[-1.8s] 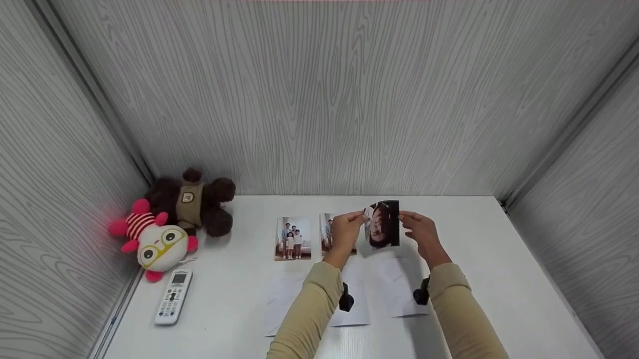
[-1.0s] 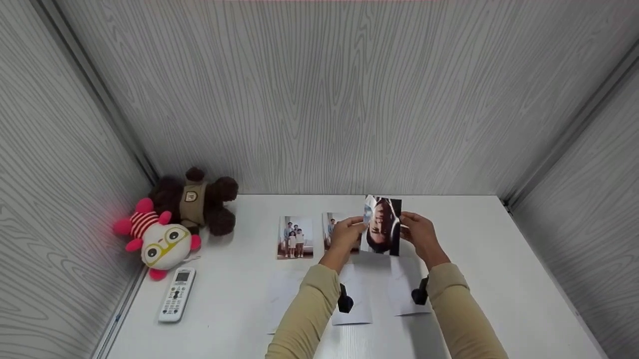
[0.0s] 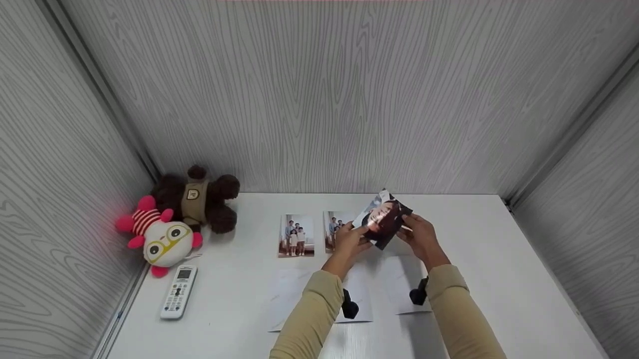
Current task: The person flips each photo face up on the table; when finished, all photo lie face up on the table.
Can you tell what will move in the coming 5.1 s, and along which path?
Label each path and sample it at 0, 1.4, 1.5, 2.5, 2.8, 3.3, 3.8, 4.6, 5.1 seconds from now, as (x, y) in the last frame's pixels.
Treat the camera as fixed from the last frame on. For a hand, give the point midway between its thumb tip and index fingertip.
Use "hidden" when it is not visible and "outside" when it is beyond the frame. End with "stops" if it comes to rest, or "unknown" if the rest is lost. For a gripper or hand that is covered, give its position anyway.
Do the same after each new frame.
left hand: (359, 219) (355, 218) (356, 219) (352, 214) (351, 212) (361, 218) (369, 226) (373, 233) (372, 241)
right hand: (398, 211) (399, 213) (400, 212) (393, 212) (391, 216) (394, 216) (396, 220) (403, 229) (401, 233)

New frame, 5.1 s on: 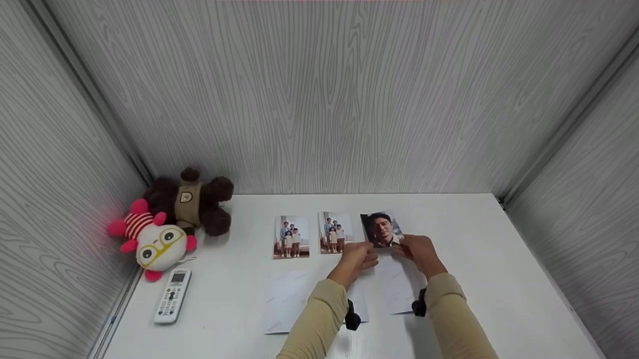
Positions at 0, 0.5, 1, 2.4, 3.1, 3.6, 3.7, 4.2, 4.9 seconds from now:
left hand: (367, 241) (367, 239) (363, 234) (259, 263) (258, 267) (264, 268) (265, 267) (264, 268) (273, 268)
right hand: (396, 233) (397, 236) (400, 234) (319, 256) (309, 259) stops

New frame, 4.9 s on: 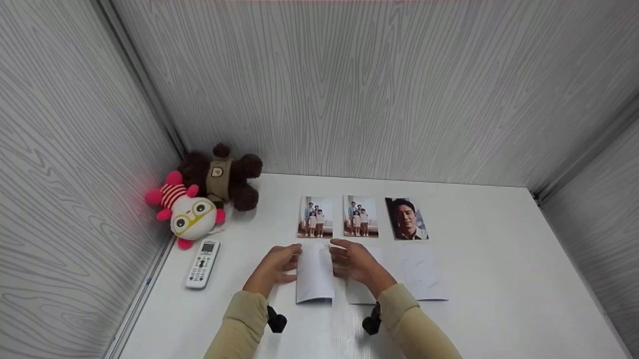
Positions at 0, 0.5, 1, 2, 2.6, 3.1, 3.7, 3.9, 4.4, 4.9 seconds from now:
dark photo of a young man in a black sweater: (315, 273) (321, 251) (325, 231) (322, 237) (320, 238) (315, 237) (317, 231) (316, 233) (316, 233) (312, 236)
left hand: (297, 245) (299, 239) (300, 230) (305, 232) (304, 235) (296, 228) stops
right hand: (330, 237) (334, 232) (333, 231) (330, 231) (335, 226) (336, 227) (338, 226) (337, 227) (335, 229) (331, 235)

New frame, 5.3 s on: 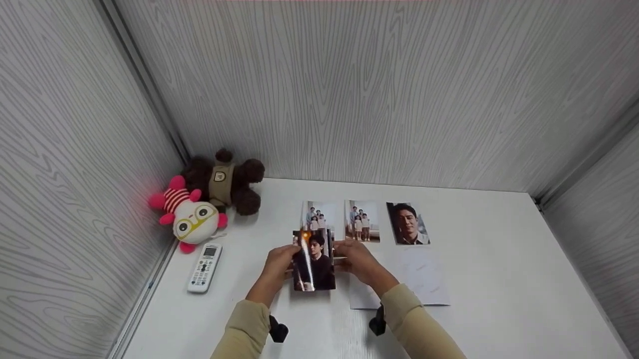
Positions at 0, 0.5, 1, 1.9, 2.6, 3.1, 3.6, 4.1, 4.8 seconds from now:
dark photo of a young man in a black sweater: (313, 259) (310, 271) stops
left hand: (297, 243) (294, 252) (291, 253) (289, 244) (329, 238) (341, 253) (339, 250) (341, 248) (344, 248)
right hand: (328, 241) (324, 254) (325, 255) (339, 249) (386, 242) (389, 248) (384, 243) stops

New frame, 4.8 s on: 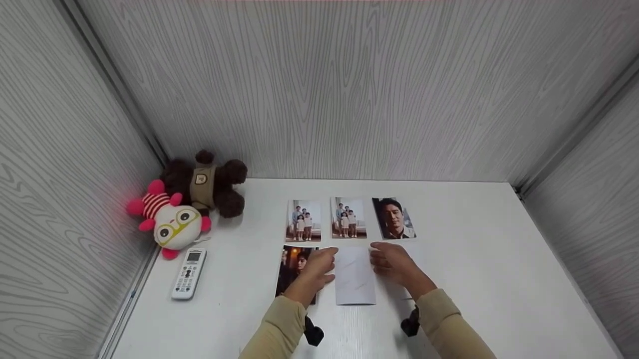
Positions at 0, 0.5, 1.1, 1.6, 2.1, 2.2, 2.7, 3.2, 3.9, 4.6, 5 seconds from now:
orange autumn photo of a dog: (354, 275) (354, 275) (355, 274) (355, 272) (355, 254) (355, 251) (356, 242) (354, 229) (350, 234) (356, 241) (355, 248)

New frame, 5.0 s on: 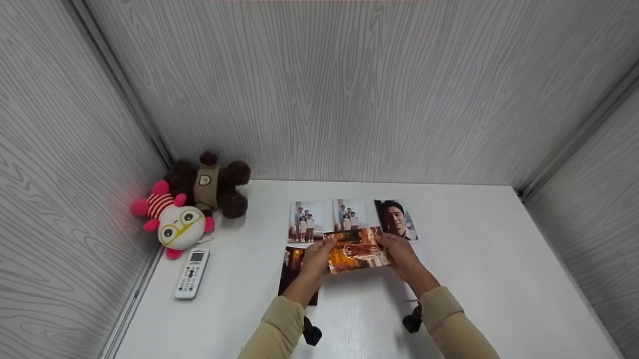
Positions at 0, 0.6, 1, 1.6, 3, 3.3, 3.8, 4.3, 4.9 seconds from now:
orange autumn photo of a dog: (357, 249) (357, 237) (354, 234) (353, 247) (353, 271) stops
left hand: (332, 235) (333, 235) (337, 237) (331, 234) (335, 249) (335, 253) (331, 241) (360, 238) (385, 248)
right hand: (371, 233) (374, 230) (370, 231) (367, 231) (365, 248) (365, 250) (369, 248) (386, 239) (424, 237)

